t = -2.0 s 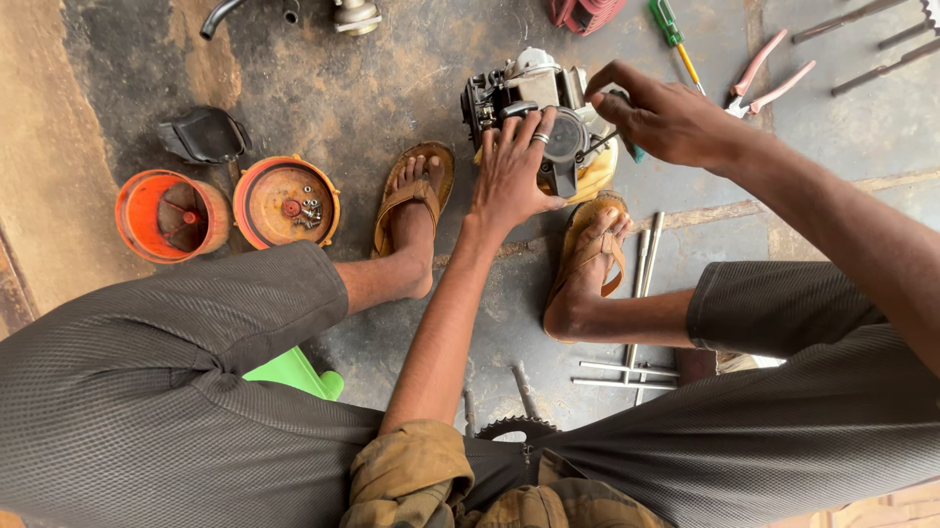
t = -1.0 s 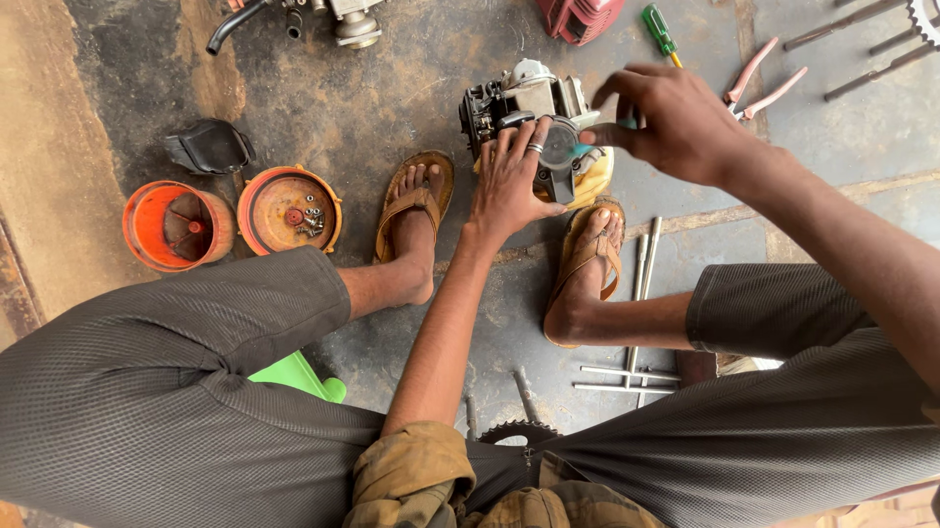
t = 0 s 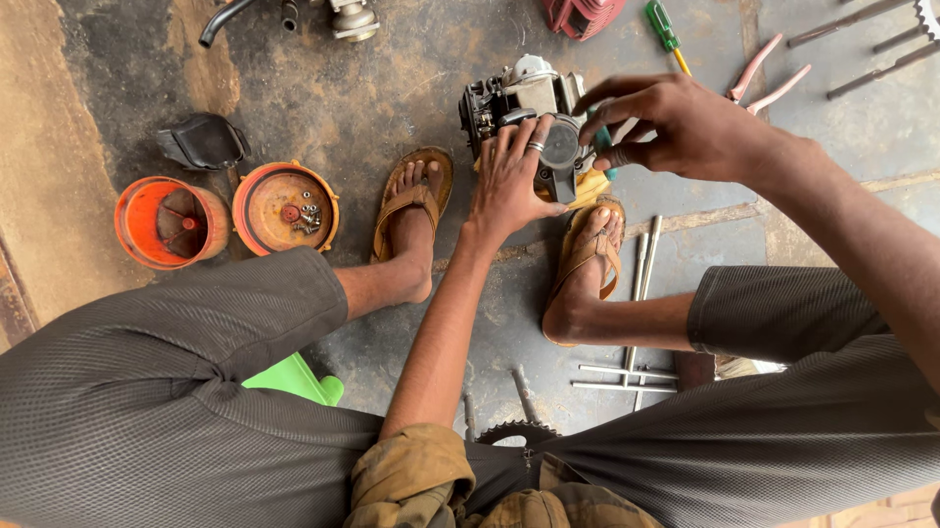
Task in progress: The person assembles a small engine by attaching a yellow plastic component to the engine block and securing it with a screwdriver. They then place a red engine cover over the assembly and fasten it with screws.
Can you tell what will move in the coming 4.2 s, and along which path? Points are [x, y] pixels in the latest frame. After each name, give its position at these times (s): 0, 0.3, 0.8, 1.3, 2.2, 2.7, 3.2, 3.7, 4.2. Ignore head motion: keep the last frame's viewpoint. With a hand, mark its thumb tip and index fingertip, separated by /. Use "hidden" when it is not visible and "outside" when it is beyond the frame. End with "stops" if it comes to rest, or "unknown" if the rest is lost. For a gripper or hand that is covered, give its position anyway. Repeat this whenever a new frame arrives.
small engine with yellow fuel tank: [535, 123] [535, 125] [537, 124] [530, 121] [530, 136] [519, 130] [516, 128] [514, 129] [521, 126]
teal T-handle driver: [602, 142] [613, 149] [601, 141] [582, 145] [597, 126] [575, 140] [607, 158] [583, 147] [608, 151]
right hand: [604, 165]/[579, 141] [615, 185]/[590, 133] [589, 147]/[622, 151] [563, 175]/[557, 180] [579, 131]/[566, 127] [552, 150]/[561, 125] [618, 159]/[570, 155] [595, 152]/[626, 147] [612, 144]/[639, 154]

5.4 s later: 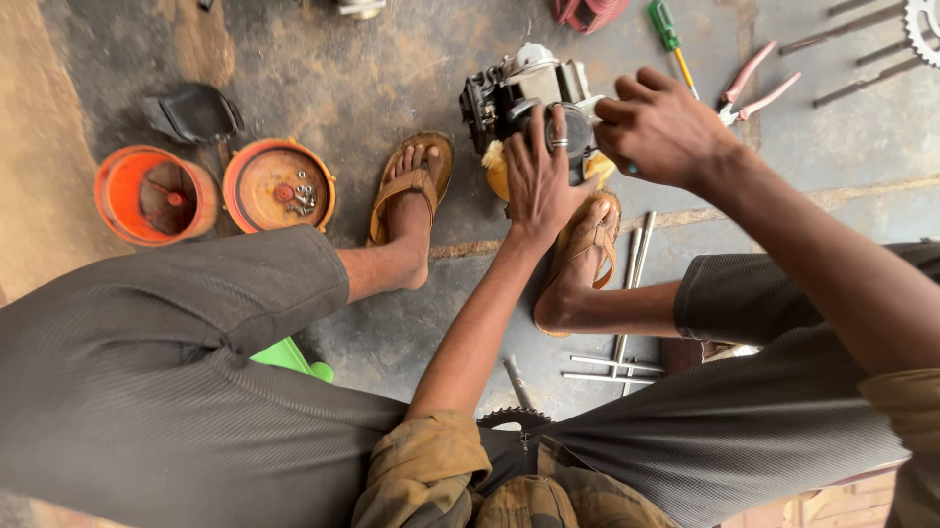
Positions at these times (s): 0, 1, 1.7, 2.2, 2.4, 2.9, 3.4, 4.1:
small engine with yellow fuel tank: [535, 111] [561, 113] [585, 116] [585, 115] [582, 112] [576, 94] [576, 96] [574, 101]
teal T-handle driver: [624, 151] [648, 97] [686, 82] [663, 85] [650, 90] [639, 115] [645, 71] hidden
left hand: [597, 186]/[552, 105] [571, 184]/[574, 104] [583, 180]/[599, 101] [593, 171]/[601, 113] [591, 170]/[600, 110] [597, 157]/[607, 100] stops
right hand: [614, 148]/[625, 136] [617, 94]/[630, 76] [667, 85]/[667, 59] [662, 95]/[653, 71] [641, 87]/[635, 56] [624, 138]/[626, 46] [628, 111]/[613, 61] [627, 50]/[622, 30]

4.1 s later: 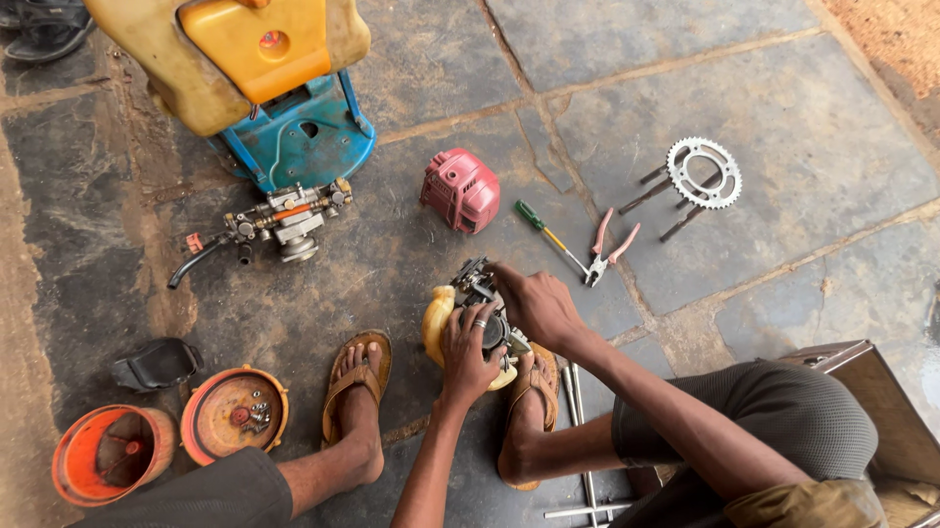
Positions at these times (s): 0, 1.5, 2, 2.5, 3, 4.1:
small engine with yellow fuel tank: [476, 311] [476, 331] [469, 326] [479, 329] [477, 332] [474, 324]
teal T-handle driver: hidden [509, 291] [515, 310] [520, 327] [525, 344] [510, 324]
left hand: [504, 351]/[495, 303] [515, 361]/[476, 315] [515, 365]/[480, 315] [517, 360]/[479, 314] [518, 360]/[479, 318] [522, 367]/[476, 323]
right hand: [495, 282]/[489, 267] [496, 293]/[487, 283] [491, 323]/[476, 308] [515, 337]/[491, 327] [516, 332]/[500, 316] [515, 318]/[514, 324]

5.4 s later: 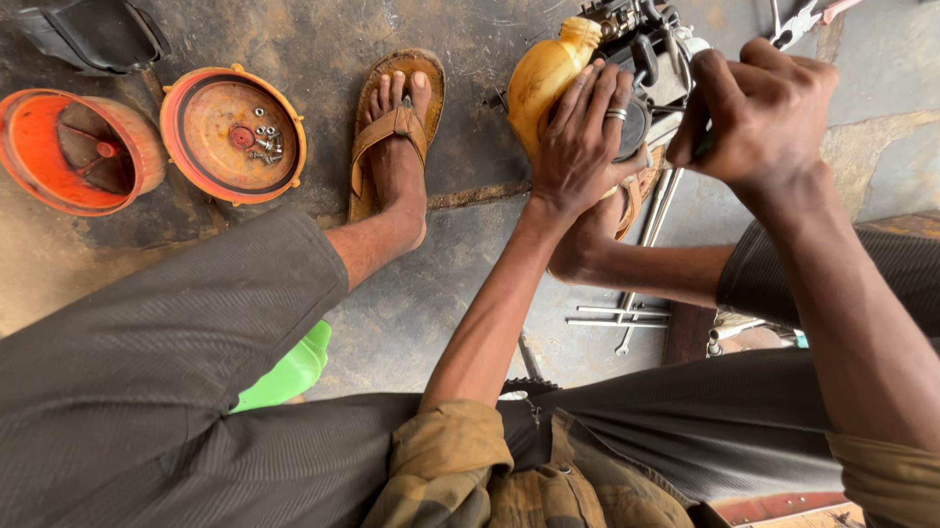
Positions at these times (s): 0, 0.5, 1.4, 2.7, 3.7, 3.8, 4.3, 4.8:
small engine with yellow fuel tank: [605, 76] [616, 81] [639, 80] [626, 68] [635, 51] [641, 42] [634, 50] [639, 71]
teal T-handle driver: [702, 132] [691, 101] [714, 143] [634, 152] [639, 146] [638, 141] [655, 159] [688, 130]
left hand: [648, 157]/[622, 70] [646, 150]/[629, 67] [638, 160]/[641, 55] [625, 160]/[631, 58] [638, 107]/[633, 51] [640, 103]/[636, 48] [631, 139]/[629, 49] [651, 158]/[636, 61]
right hand: [720, 97]/[714, 113] [703, 84]/[697, 87] [740, 139]/[735, 144] [665, 148]/[678, 163] [647, 130]/[655, 148] [645, 124]/[652, 145] [666, 144]/[675, 148] [701, 125]/[676, 104]

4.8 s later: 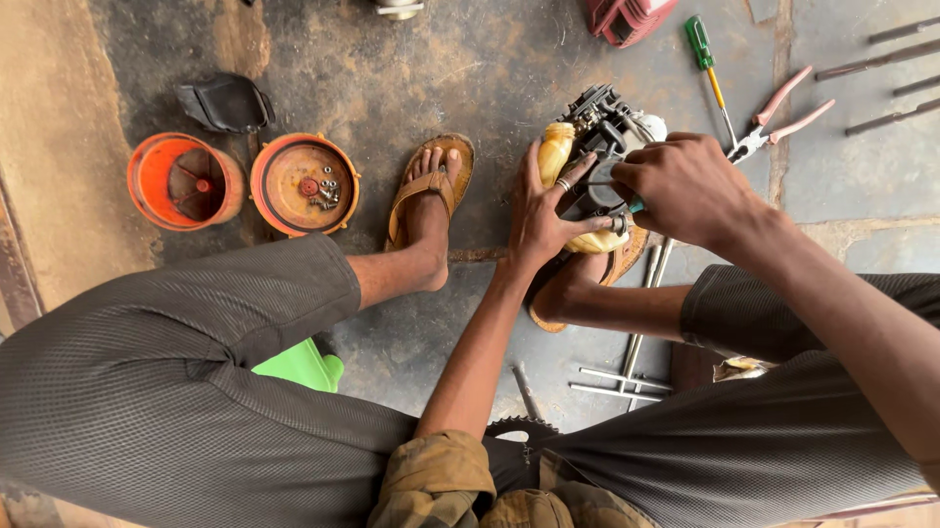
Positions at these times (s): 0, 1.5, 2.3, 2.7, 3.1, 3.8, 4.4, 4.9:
small engine with yellow fuel tank: [598, 158] [591, 156] [577, 148] [580, 145] [586, 148] [586, 151] [587, 161] [595, 161]
teal T-handle driver: [633, 201] [611, 203] [606, 214] [599, 207] [594, 211] [588, 208] [639, 134] [890, 159]
left hand: [613, 225]/[594, 152] [609, 229]/[566, 148] stops
right hand: [642, 198]/[622, 182] [609, 183]/[606, 179] [614, 182]/[584, 181] [587, 180]/[622, 196] [583, 181]/[609, 201] [574, 197]/[585, 186] [631, 175]/[591, 162] [749, 191]/[748, 167]

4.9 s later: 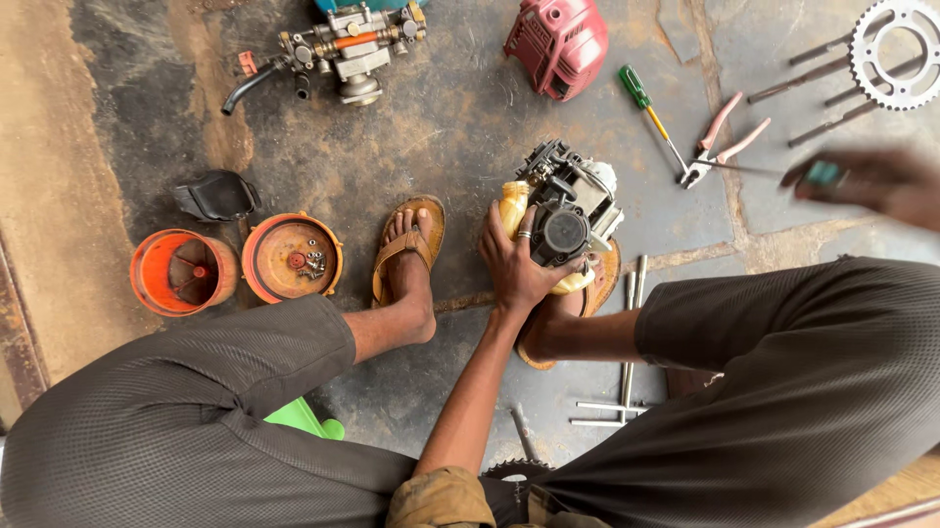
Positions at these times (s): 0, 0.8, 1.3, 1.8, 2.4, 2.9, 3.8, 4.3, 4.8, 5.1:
small engine with yellow fuel tank: [561, 211] [556, 213] [552, 210] [539, 178] [531, 193] [537, 197] [535, 190] stops
teal T-handle driver: [820, 175] [668, 271] [668, 271] [668, 271] hidden hidden hidden hidden hidden hidden
left hand: [584, 261]/[529, 209] [582, 262]/[524, 205] [583, 258]/[521, 207] [572, 250]/[499, 215] [559, 266]/[481, 235] [468, 224]/[448, 217] [489, 197]/[476, 179] [485, 195]/[478, 183] [485, 222]/[473, 198] [481, 223]/[478, 207]
right hand: [705, 218]/[700, 196] [633, 196]/[641, 182] [580, 194]/[581, 176] [559, 187]/[569, 126] [560, 228]/[555, 166] [561, 250]/[556, 181] [520, 230]/[511, 204] [519, 234]/[515, 199] [516, 229]/[517, 200] [512, 230]/[513, 200]

